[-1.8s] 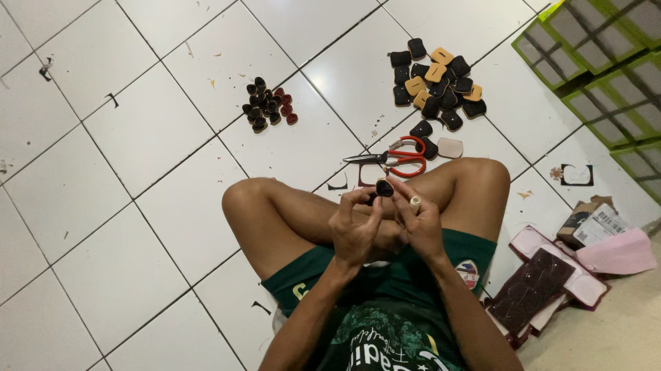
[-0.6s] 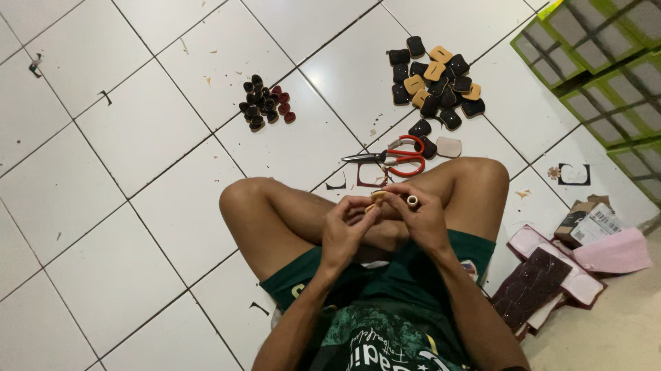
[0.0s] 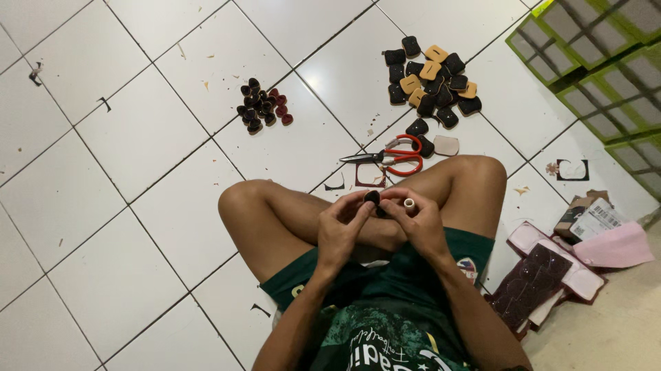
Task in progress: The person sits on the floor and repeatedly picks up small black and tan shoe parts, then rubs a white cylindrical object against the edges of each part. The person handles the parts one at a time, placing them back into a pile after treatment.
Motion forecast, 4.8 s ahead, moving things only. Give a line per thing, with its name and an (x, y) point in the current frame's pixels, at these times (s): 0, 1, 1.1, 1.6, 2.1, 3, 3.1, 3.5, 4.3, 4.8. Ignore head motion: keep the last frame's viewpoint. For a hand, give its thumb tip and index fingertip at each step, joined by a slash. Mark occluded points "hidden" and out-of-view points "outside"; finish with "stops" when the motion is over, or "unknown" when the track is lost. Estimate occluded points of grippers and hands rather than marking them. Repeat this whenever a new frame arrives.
white thread spool: (410, 205) (405, 204) (411, 200) (405, 200) (396, 202) (399, 189) (398, 192) (398, 191) (447, 190) (435, 184)
black and tan shoe part: (374, 202) (382, 200) (380, 199) (375, 207) (366, 195) (307, 132) (274, 103) (263, 96) (244, 85) (244, 85)
red-handled scissors: (384, 157) (384, 157) (384, 157) (384, 157) (384, 157) (384, 157) (384, 157) (384, 157) (380, 156) (365, 161)
left hand: (371, 206)/(370, 192) (376, 211)/(371, 195) (375, 208)/(372, 194) (373, 207)/(375, 202) (347, 193)/(358, 192) (302, 126)/(295, 125) (270, 90)/(269, 94) (283, 75)/(260, 53) (442, 120)/(441, 107) (420, 149)/(415, 127)
right hand: (385, 204)/(383, 193) (389, 203)/(384, 186) (388, 201)/(384, 186) (384, 203)/(379, 195) (377, 205)/(375, 197) (381, 191)/(380, 182) (381, 192)/(380, 186) (380, 183)/(381, 193) (438, 172)/(425, 192) (423, 167)/(415, 188)

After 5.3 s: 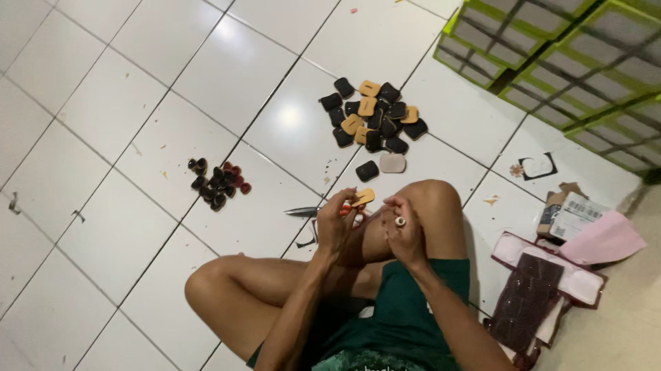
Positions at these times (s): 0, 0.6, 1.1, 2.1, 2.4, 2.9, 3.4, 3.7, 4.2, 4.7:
white thread spool: (400, 222) (385, 266) (382, 262) (377, 266) (372, 268) (361, 287) (371, 268) stops
black and tan shoe part: (362, 197) (345, 250) (343, 251) (348, 257) (343, 258) (330, 255) (337, 255) (343, 261) (344, 261) (340, 253)
left hand: (356, 205)/(354, 193) (330, 270)/(326, 256) (326, 271)/(320, 263) (331, 273)/(334, 262) (331, 272)/(332, 265) (324, 267)/(317, 267) (329, 271)/(320, 273) (330, 273)/(330, 269) (331, 274)/(333, 270) (330, 268)/(324, 264)
right hand: (383, 206)/(383, 199) (359, 262)/(353, 248) (354, 257)/(358, 249) (349, 263)/(346, 256) (344, 265)/(340, 258) (336, 276)/(332, 262) (342, 269)/(339, 260) stops

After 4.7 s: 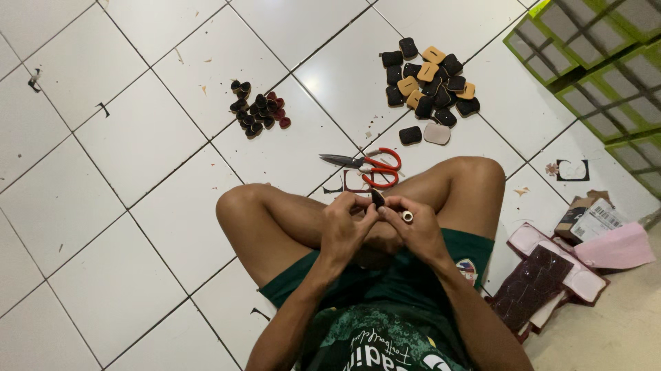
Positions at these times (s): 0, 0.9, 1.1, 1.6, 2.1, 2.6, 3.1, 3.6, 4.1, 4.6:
white thread spool: (407, 216) (415, 210) (415, 214) (401, 229) (457, 191) (420, 210) (411, 211) (410, 213) (407, 214) (404, 212)
black and tan shoe part: (377, 201) (380, 200) (384, 210) (373, 217) (374, 214) (388, 220) (385, 203) (380, 203) (373, 200) (370, 199)
left hand: (375, 206)/(369, 202) (380, 214)/(380, 205) (378, 220)/(376, 213) (378, 221)/(372, 210) (367, 220)/(367, 209) (374, 226)/(383, 215) (378, 215)/(374, 204) (377, 210)/(375, 207) (375, 205)/(367, 203) (371, 206)/(363, 202)
right hand: (382, 212)/(379, 207) (388, 208)/(385, 201) (387, 213)/(387, 200) (380, 220)/(383, 207) (436, 180)/(435, 177) (406, 209)/(391, 209) (390, 212)/(385, 207) (387, 210)/(383, 201) stops

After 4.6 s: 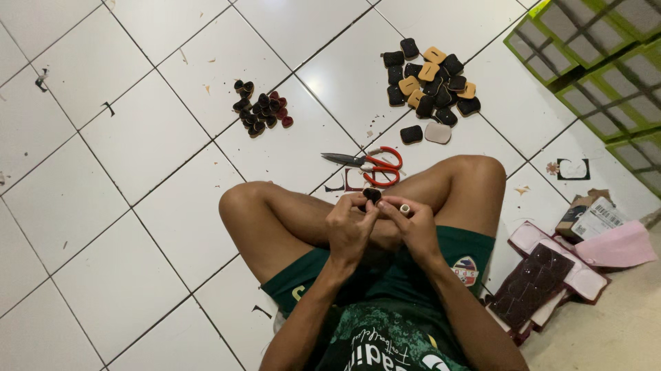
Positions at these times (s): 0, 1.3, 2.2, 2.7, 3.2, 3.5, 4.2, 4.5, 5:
white thread spool: (405, 209) (413, 202) (408, 217) (416, 218) (410, 224) (426, 210) (412, 220) (415, 212) (423, 235)
black and tan shoe part: (372, 196) (382, 196) (382, 211) (383, 212) (380, 218) (377, 216) (384, 213) (385, 198) (368, 187)
left hand: (372, 202)/(364, 199) (384, 210)/(381, 201) (382, 215)/(375, 206) (389, 221)/(387, 200) (386, 227)/(380, 208) (377, 220)/(373, 207) (391, 217)/(392, 202) (380, 205)/(377, 195) (361, 190)/(372, 189)
right hand: (384, 207)/(380, 200) (393, 204)/(388, 197) (387, 216)/(384, 199) (393, 213)/(396, 200) (391, 220)/(391, 207) (401, 219)/(402, 200) (398, 216)/(397, 205) (391, 208)/(389, 200) (395, 224)/(394, 216)

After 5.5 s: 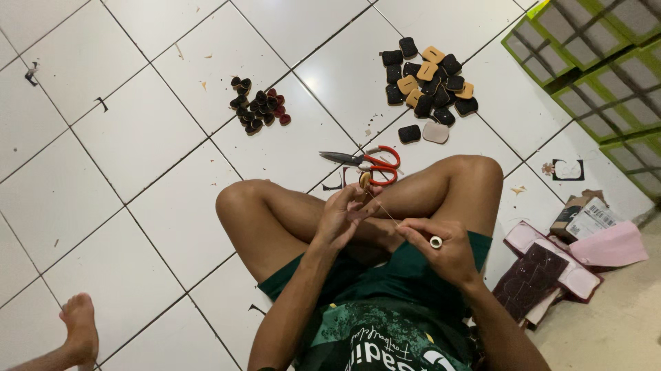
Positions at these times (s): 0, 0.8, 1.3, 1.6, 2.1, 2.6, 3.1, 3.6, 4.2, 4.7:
white thread spool: (436, 242) (422, 206) (412, 218) (394, 244) (399, 215) (384, 204) (382, 221) (405, 227) (395, 215) (406, 197)
black and tan shoe part: (366, 183) (399, 221) (390, 221) (365, 201) (372, 198) (369, 213) (385, 210) (384, 194) (376, 199) (373, 188)
left hand: (357, 188)/(366, 187) (394, 231)/(393, 217) (386, 230)/(385, 219) (368, 209)/(363, 197) (373, 206)/(363, 172) (376, 218)/(378, 182) (378, 222)/(377, 182) (383, 204)/(373, 196) (374, 210)/(366, 199) (377, 200)/(369, 185)
right hand: (405, 232)/(401, 223) (404, 202)/(398, 198) (397, 211)/(392, 203) (373, 238)/(372, 229) (395, 218)/(397, 217) (389, 214)/(391, 200) (382, 232)/(375, 223) (397, 232)/(388, 227) (383, 211)/(380, 203) (381, 190)/(377, 180)

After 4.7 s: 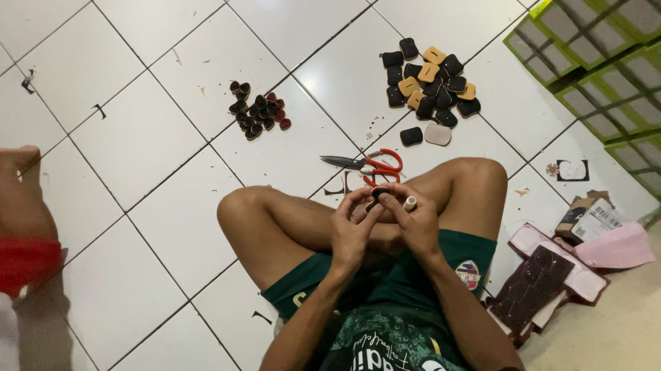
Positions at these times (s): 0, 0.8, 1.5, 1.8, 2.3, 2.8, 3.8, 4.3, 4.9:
white thread spool: (410, 203) (415, 206) (401, 212) (412, 197) (408, 191) (402, 190) (419, 193) (431, 205) (433, 224)
black and tan shoe part: (377, 197) (377, 203) (371, 220) (292, 137) (237, 83) (243, 79) (250, 88) stops
black and tan shoe part: (411, 136) (411, 136) (411, 136) (411, 136) (411, 136) (411, 136) (383, 185) (391, 194) (392, 202)
left hand: (381, 206)/(371, 191) (375, 214)/(376, 215) (368, 208)/(372, 208) (291, 122)/(295, 123) (234, 65)/(226, 59) (254, 74)/(252, 71) (384, 185)/(385, 174) (389, 199)/(383, 187) (381, 214)/(378, 200)
right hand: (384, 197)/(380, 186) (393, 198)/(388, 193) (377, 212)/(372, 203) (389, 195)/(384, 185) (389, 185)/(387, 182) (383, 184)/(380, 183) (397, 187)/(394, 179) (404, 198)/(399, 191) (405, 215)/(409, 205)

